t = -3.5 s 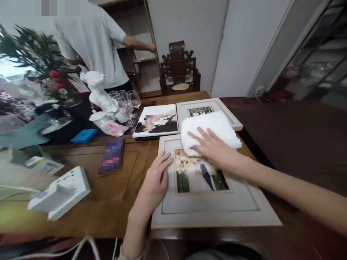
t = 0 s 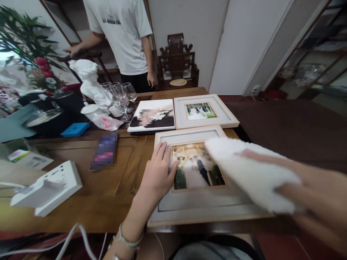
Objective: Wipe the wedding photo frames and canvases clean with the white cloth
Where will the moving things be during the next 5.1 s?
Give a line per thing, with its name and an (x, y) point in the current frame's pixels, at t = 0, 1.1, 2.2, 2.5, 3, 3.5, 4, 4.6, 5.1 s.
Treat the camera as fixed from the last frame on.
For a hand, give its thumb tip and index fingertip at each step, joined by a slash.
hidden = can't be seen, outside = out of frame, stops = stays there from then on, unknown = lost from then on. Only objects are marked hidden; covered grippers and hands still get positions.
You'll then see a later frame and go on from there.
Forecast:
white fluffy cloth: (252, 172) (231, 129) (217, 120) (222, 134) (235, 186) (220, 135) (230, 194) (262, 190) (216, 126)
left hand: (177, 161)/(173, 147) (173, 159)/(174, 148) (173, 157)/(175, 146) (169, 157)/(173, 146) stops
right hand: (275, 181)/(254, 182) (235, 147)/(221, 151) (221, 137)/(209, 134) (220, 154)/(205, 151) (241, 215)/(215, 211) (219, 156)/(202, 154) (211, 228)/(201, 223) (249, 217)/(238, 227) (219, 145)/(205, 143)

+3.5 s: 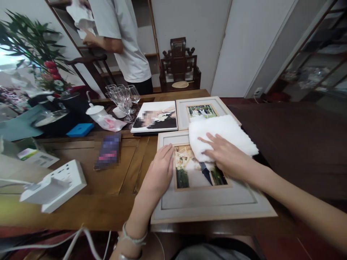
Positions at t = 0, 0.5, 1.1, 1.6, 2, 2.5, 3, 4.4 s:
white fluffy cloth: (221, 136) (231, 194) (263, 190) (217, 127) (186, 130) (230, 128) (252, 193) (212, 131)
right hand: (220, 157)/(204, 154) (213, 227)/(202, 222) (250, 218)/(239, 227) (220, 146)/(206, 143) (184, 148)/(178, 149) (231, 146)/(220, 149) (261, 224)/(233, 220) (208, 150)/(197, 144)

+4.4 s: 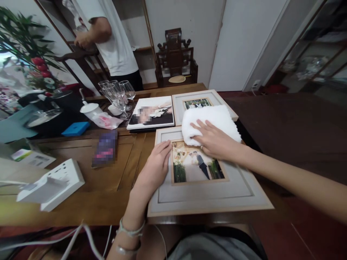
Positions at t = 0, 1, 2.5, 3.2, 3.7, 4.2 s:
white fluffy cloth: (209, 125) (202, 150) (219, 125) (233, 157) (215, 137) (218, 192)
right hand: (205, 145)/(194, 139) (185, 180)/(180, 171) (221, 143)/(210, 141) (234, 187)/(211, 176) (209, 157)/(196, 152) (212, 210)/(200, 206)

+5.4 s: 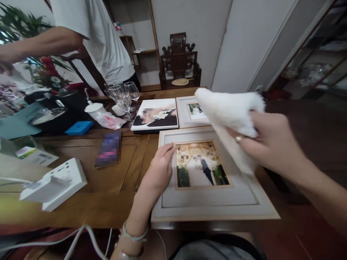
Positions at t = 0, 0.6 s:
left hand: (171, 156)/(177, 148) (159, 149)/(157, 140)

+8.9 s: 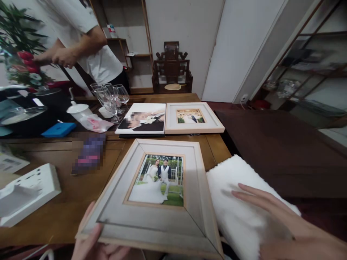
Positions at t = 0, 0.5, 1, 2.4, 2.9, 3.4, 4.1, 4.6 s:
white fluffy cloth: hidden (263, 194) hidden (229, 168) (242, 159) (209, 138) (217, 154) (216, 171)
framed wedding photo with green garden: hidden (170, 181) (182, 177) (184, 172) stops

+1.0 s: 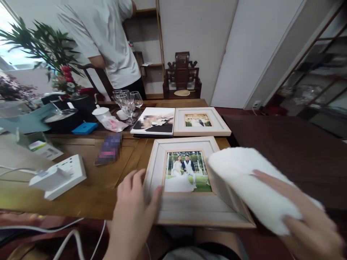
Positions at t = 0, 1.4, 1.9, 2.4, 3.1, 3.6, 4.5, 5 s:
white fluffy cloth: hidden (232, 167) (244, 158) (214, 140) (221, 154) (219, 168) (219, 192) (211, 146)
left hand: (159, 185)/(149, 173) (161, 163)/(164, 150) (163, 163)/(167, 152) (164, 165)/(169, 153) stops

